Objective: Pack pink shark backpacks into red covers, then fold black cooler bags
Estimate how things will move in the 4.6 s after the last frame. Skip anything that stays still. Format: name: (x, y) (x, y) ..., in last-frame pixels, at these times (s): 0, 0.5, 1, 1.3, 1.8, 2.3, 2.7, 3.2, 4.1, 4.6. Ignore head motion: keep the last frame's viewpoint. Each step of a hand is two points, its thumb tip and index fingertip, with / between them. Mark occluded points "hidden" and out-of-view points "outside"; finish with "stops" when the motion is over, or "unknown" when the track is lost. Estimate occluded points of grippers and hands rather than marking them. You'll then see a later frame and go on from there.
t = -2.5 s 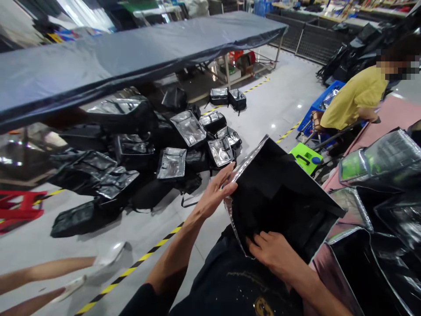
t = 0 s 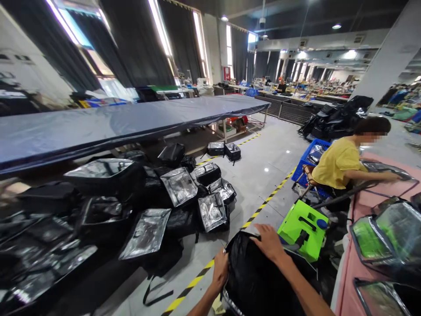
black cooler bag with silver lining: (263, 276) (275, 275) outside outside outside (228, 293) (236, 286) (235, 293) (251, 257) (247, 300)
left hand: (229, 246)/(230, 253) (224, 254)/(215, 239) (235, 292)/(223, 259) outside (227, 302)/(241, 277) (238, 265)/(234, 236) (237, 267)/(233, 239) (234, 270)/(221, 239) (243, 257)/(242, 237) (244, 281)/(235, 247)
right hand: (253, 235)/(254, 225) (310, 277)/(315, 266) outside outside (269, 268)/(274, 253) (248, 229)/(249, 233) (269, 221)/(271, 218) (270, 254)/(267, 244) (284, 237)/(285, 240) (273, 248)/(277, 261)

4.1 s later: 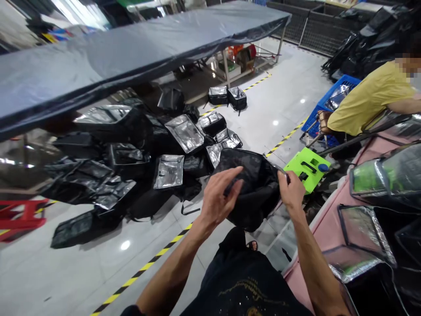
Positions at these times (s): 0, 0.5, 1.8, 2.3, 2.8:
black cooler bag with silver lining: (250, 187) (246, 212) (258, 217) (252, 208) (237, 218)
left hand: (239, 183)/(239, 169) (242, 201)/(235, 180) (232, 196)/(234, 204) unknown
right hand: (281, 174)/(282, 177) (269, 181)/(272, 191) (277, 224)/(282, 212) (295, 178)/(279, 176) (266, 186)/(261, 192)

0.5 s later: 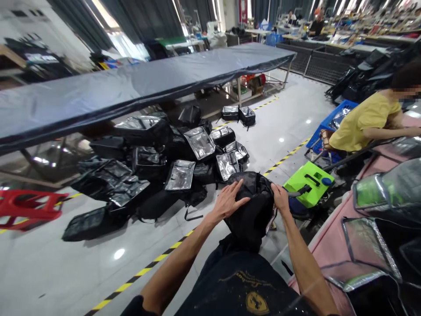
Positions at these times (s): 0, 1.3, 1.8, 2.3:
black cooler bag with silver lining: (250, 209) (261, 218) (256, 206) (241, 218)
left hand: (248, 198)/(242, 179) (238, 195)/(239, 204) unknown
right hand: (272, 182)/(275, 192) (279, 226)/(284, 217) (295, 179)/(282, 179) (270, 188)/(265, 196)

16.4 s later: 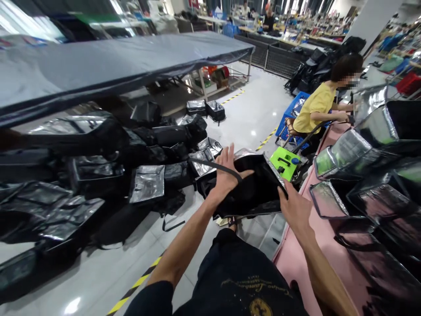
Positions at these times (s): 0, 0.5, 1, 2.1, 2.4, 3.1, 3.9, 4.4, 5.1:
black cooler bag with silver lining: (242, 186) (240, 213) (232, 195) (227, 193) (229, 194) (233, 193) (237, 193) (239, 198) (239, 206)
left hand: (246, 168)/(229, 146) (226, 209)/(226, 194) (222, 203)/(234, 186) (224, 187)/(222, 171) (224, 188)/(219, 170) (223, 187)/(215, 177) (222, 175)/(222, 171) (217, 189)/(219, 199) (200, 177)/(201, 187)
right hand: (281, 189)/(283, 180) (280, 214)/(274, 206) (251, 184)/(245, 175) (231, 158)/(233, 161) (250, 176)/(256, 166) (253, 175)/(252, 177) (247, 164)/(249, 170) (247, 171)/(247, 173) (257, 170)/(254, 178)

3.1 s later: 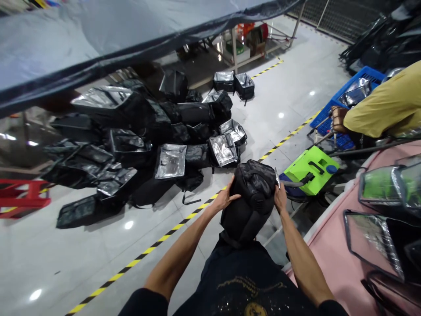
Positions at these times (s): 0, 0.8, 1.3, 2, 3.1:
black cooler bag with silver lining: (250, 200) (256, 208) (257, 212) (256, 228) (244, 211)
left hand: (240, 193)/(233, 177) (242, 184)/(242, 176) (234, 197)/(234, 206) (216, 180)/(217, 190) (212, 199)/(216, 206)
right hand: (277, 184)/(274, 183) (275, 175)/(274, 181) (273, 185)/(271, 183) (288, 194)/(280, 197) (272, 179)/(272, 184)

